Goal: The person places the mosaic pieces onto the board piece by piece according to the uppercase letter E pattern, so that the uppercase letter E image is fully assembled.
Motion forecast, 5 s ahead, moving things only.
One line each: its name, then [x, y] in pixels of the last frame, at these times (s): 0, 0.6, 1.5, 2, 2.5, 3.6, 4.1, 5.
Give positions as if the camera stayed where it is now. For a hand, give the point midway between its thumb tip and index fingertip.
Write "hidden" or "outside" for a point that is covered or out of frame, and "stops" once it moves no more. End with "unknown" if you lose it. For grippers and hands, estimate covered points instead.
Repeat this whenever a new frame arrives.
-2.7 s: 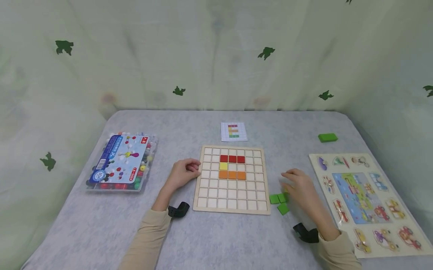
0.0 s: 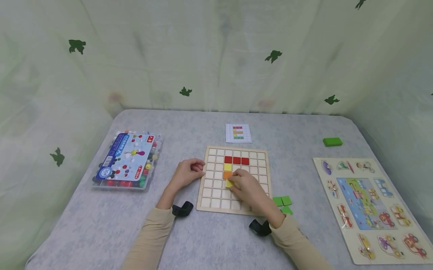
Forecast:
green square tile: [286, 200] [286, 200] [286, 200] [286, 200] [286, 200] [251, 191] [230, 193] [226, 193]
right hand: [223, 184] [221, 183] [264, 192] [280, 196] [280, 198] [244, 191] [223, 192] [219, 193]

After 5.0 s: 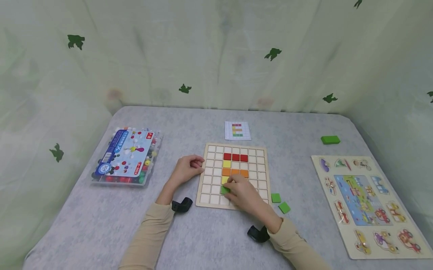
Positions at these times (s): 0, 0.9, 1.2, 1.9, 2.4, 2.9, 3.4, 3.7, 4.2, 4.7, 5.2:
green square tile: [284, 208] [284, 208] [284, 208] [283, 206] [283, 202] [253, 192] [238, 191] stops
right hand: [218, 190] [274, 195] [280, 200] [278, 207] [275, 202] [247, 193] [230, 190] [229, 191] [227, 191] [254, 191] [269, 194]

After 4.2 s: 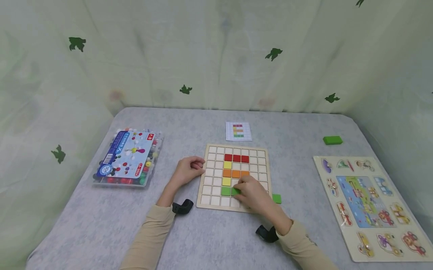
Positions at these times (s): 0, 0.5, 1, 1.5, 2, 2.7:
green square tile: [277, 198] [277, 198] [277, 198] [277, 199] [272, 193] [248, 191]
right hand: [228, 193] [254, 192] [270, 196] [269, 197] [264, 192] [241, 191]

